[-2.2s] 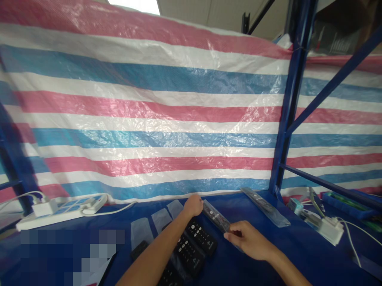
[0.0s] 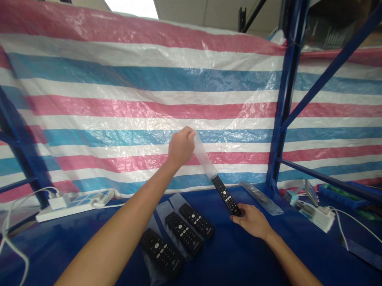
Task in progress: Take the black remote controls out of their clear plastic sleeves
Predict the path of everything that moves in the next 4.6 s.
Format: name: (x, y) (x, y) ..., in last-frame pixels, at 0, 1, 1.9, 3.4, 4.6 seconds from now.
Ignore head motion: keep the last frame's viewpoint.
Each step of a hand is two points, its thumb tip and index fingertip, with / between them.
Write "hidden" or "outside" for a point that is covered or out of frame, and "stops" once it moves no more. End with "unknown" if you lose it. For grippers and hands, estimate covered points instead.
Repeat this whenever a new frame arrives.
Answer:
black remote control: (227, 197) (212, 208) stops
black remote control: (259, 197) (259, 197) (226, 204) (234, 194) (227, 196)
clear plastic sleeve: (204, 157) (196, 197) (190, 196) stops
clear plastic sleeve: (262, 199) (262, 199) (226, 206) (228, 190) (214, 198)
left hand: (192, 134)/(194, 138) (190, 186)/(190, 187) (211, 193)/(209, 194) (218, 163)/(219, 165) (202, 185)/(204, 188)
right hand: (233, 215)/(238, 218) (242, 201)/(251, 205) (236, 219)/(247, 228) (238, 215)/(244, 215) (234, 214)/(242, 217)

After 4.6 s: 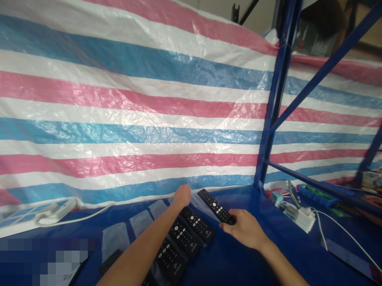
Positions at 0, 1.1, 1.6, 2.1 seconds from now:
black remote control: (217, 207) (236, 199) (246, 219) (243, 221)
left hand: (188, 190)/(190, 193) (224, 224)/(227, 225) (209, 208)/(212, 211) (213, 210)/(217, 218)
right hand: (223, 223)/(231, 227) (240, 210)/(247, 217) (260, 232)/(268, 233) (254, 233)/(261, 233)

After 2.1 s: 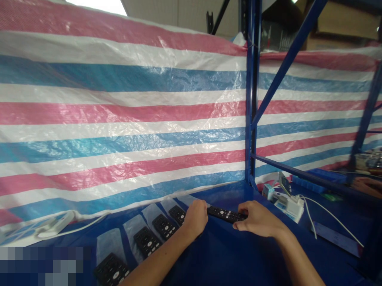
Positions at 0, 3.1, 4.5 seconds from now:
black remote control: (178, 214) (169, 225) (193, 215)
black remote control: (226, 214) (242, 194) (242, 194)
clear plastic sleeve: (188, 201) (245, 197) (245, 197)
right hand: (237, 225)/(244, 224) (190, 235)/(199, 230) (209, 228)/(214, 225)

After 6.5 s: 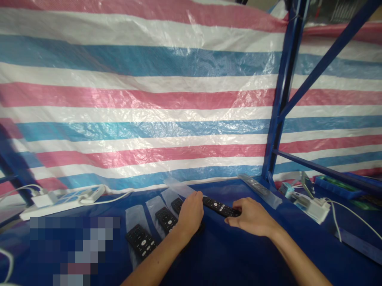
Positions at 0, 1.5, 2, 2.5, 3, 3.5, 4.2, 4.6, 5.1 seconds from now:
black remote control: (178, 207) (178, 207) (178, 207) (178, 207) (174, 216) (190, 209) (214, 202) (219, 217) (212, 221)
black remote control: (220, 207) (210, 208) (206, 206) (240, 188) (242, 193) stops
clear plastic sleeve: (169, 198) (169, 198) (169, 198) (169, 198) (169, 198) (169, 198) (186, 201) (184, 197) (182, 200)
clear plastic sleeve: (180, 188) (204, 203) (203, 206) (237, 187) (241, 194) stops
left hand: (198, 198)/(201, 202) (221, 218)/(228, 220) (249, 284)/(243, 268) (209, 268)/(213, 267) (185, 240)/(189, 237) (196, 235)/(195, 232) (189, 223)/(197, 221) (187, 209)/(190, 216) (198, 219)/(205, 221)
right hand: (228, 220)/(237, 221) (226, 213)/(228, 219) (210, 212)/(219, 210) (245, 191)/(251, 194) (190, 232)/(201, 225) (206, 218)/(214, 221) (224, 213)/(232, 216) (236, 229)/(245, 229) (219, 231)/(227, 232)

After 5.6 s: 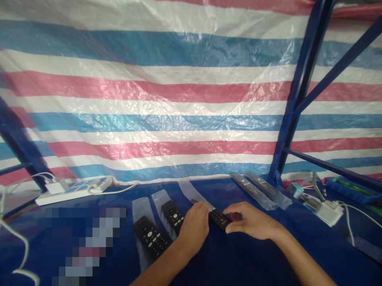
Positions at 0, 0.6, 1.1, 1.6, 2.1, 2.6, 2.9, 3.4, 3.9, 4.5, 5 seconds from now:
black remote control: (174, 217) (174, 217) (174, 217) (174, 217) (174, 217) (170, 222) (197, 210) (204, 210) (206, 206) (205, 227) (201, 225)
black remote control: (217, 217) (209, 209) (206, 206) (235, 191) (243, 193) stops
clear plastic sleeve: (161, 200) (161, 200) (161, 200) (161, 200) (161, 200) (161, 200) (172, 207) (178, 203) (177, 200) (176, 198) (169, 198)
clear plastic sleeve: (193, 194) (205, 206) (201, 203) (231, 188) (245, 196) stops
left hand: (204, 207)/(210, 215) (223, 236)/(232, 231) unknown
right hand: (225, 230)/(223, 224) (229, 220)/(226, 216) (210, 216)/(217, 214) (235, 194)/(244, 199) (203, 213)/(212, 214) (193, 232)/(200, 231) (213, 222)/(219, 221) (218, 226)/(223, 224) (220, 221)/(227, 223) (225, 242)/(232, 240) (216, 239)/(221, 238)

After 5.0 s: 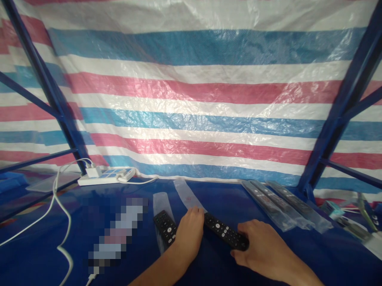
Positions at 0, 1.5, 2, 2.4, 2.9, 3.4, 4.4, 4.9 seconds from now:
black remote control: (167, 229) (167, 229) (167, 229) (167, 229) (160, 238) (184, 232) (216, 233) (209, 232)
black remote control: (226, 232) (212, 215) (231, 204) (248, 199) (251, 204) stops
clear plastic sleeve: (162, 206) (162, 206) (162, 206) (162, 206) (162, 206) (176, 223) (185, 197) (183, 196)
clear plastic sleeve: (188, 196) (208, 209) (227, 200) (245, 196) (253, 208) stops
right hand: (238, 249)/(243, 249) (215, 223)/(223, 223) (235, 210)/(242, 213) (245, 200)/(251, 202) (176, 255)/(188, 249) (206, 242)/(212, 239) (234, 248)/(243, 254) (219, 242)/(224, 244)

